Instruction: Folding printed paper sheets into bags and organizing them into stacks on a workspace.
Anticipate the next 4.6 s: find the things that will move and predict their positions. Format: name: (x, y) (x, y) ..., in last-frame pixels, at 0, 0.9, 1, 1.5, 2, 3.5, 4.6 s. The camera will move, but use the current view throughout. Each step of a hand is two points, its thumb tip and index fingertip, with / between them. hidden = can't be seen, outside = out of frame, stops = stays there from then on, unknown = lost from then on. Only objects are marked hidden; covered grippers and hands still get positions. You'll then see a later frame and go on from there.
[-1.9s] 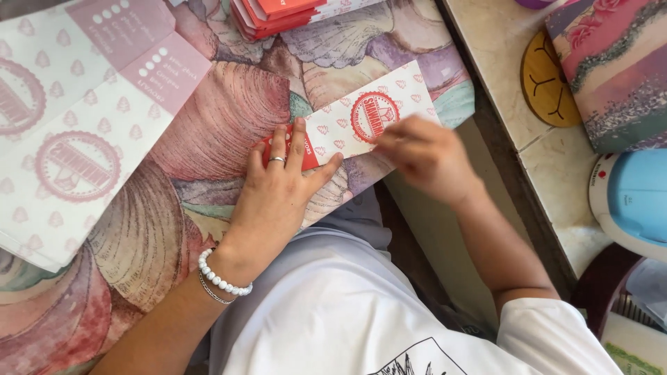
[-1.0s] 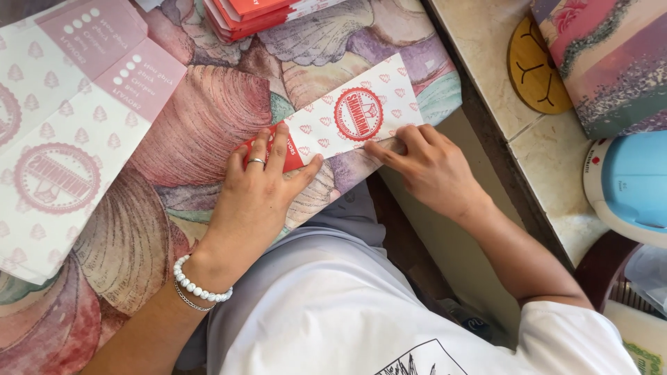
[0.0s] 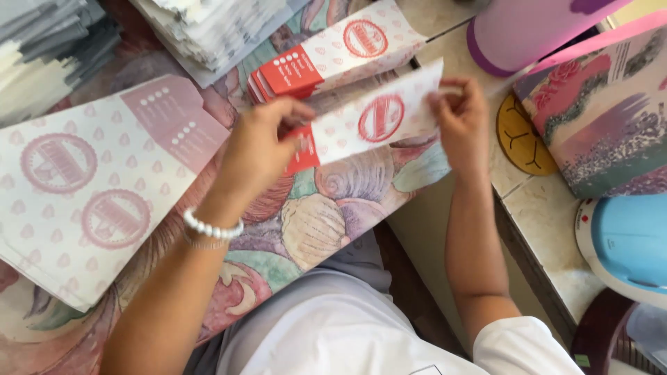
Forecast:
folded red and white paper bag: (361, 123) (337, 50) stops
printed paper sheet with round logos: (102, 182) (102, 182) (102, 182) (141, 168) (132, 168) (124, 179) (365, 140)
left hand: (303, 145)/(315, 120) (269, 101)/(251, 33) (143, 140)/(146, 105) (73, 321)/(38, 314) (123, 288)/(96, 268) (69, 270)/(62, 272) (183, 283)/(250, 272)
right hand: (433, 94)/(439, 81) outside (214, 114)/(212, 92) (138, 239)/(136, 235) (126, 214)/(110, 237) (115, 228)/(118, 212) (435, 166)/(441, 171)

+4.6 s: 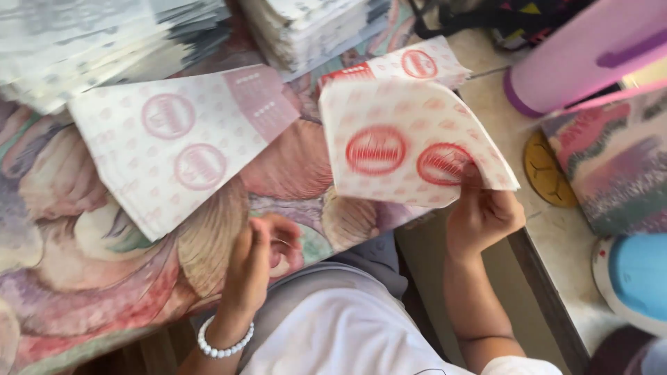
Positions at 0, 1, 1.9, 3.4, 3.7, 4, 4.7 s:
printed paper sheet with round logos: (406, 146) (376, 163) (388, 161) (387, 156) (386, 153) (388, 146) (392, 146)
left hand: (253, 219)/(297, 233) (328, 153)/(322, 162) (348, 164)/(337, 153) (320, 150)/(322, 150) (321, 157)/(319, 152) (328, 155)/(330, 150) (326, 156)/(329, 155)
right hand: (472, 166)/(476, 171) (415, 181)/(433, 177) (436, 167)/(451, 165) (431, 171)/(448, 151) (427, 168)/(444, 144) (431, 167)/(454, 138) (419, 125)/(428, 115)

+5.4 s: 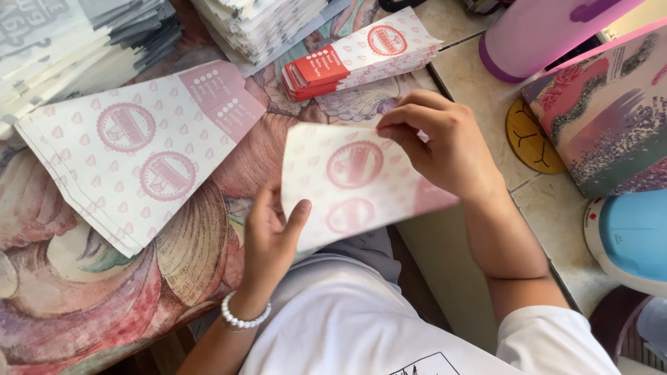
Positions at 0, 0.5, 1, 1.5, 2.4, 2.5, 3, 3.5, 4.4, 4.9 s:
left hand: (310, 202)/(298, 180) (300, 151)/(305, 146) (291, 147)/(296, 146) (288, 148)/(294, 150) (297, 150)/(306, 153) (297, 150)/(306, 153) (291, 152)/(304, 144) (302, 165)/(316, 150) (307, 168)/(323, 147) (309, 173)/(336, 152)
right hand: (380, 119)/(381, 124) (343, 143)/(347, 143) (341, 143)/(345, 144) (354, 146)/(347, 146) (348, 154)/(328, 154) (348, 154)/(326, 154) (351, 149)/(321, 153) (391, 139)/(377, 136) (411, 147)/(390, 144) (410, 149)/(381, 148)

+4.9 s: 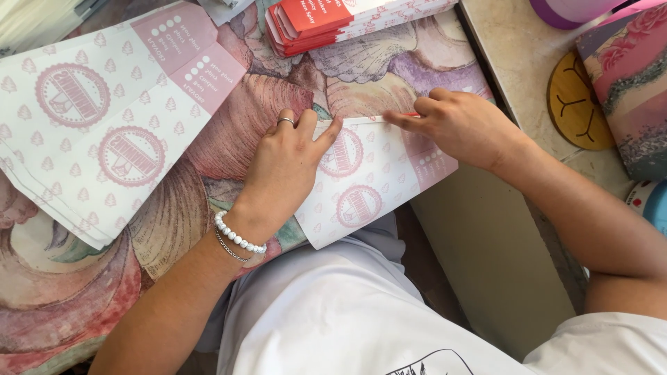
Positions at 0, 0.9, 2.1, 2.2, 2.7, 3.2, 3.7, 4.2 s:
left hand: (305, 149)/(338, 124) (329, 143)/(356, 123) (378, 134)/(386, 121) (378, 134)/(388, 117) (382, 144)/(397, 119) (376, 145)/(397, 111) (346, 177)/(329, 119) (351, 168)/(336, 118)
right hand: (427, 119)/(392, 117) (435, 125)/(419, 124) (433, 125)/(422, 121) (435, 125)/(427, 122) (435, 128)/(424, 115) (433, 133)/(422, 113) (427, 145)/(399, 110) (430, 144)/(417, 111)

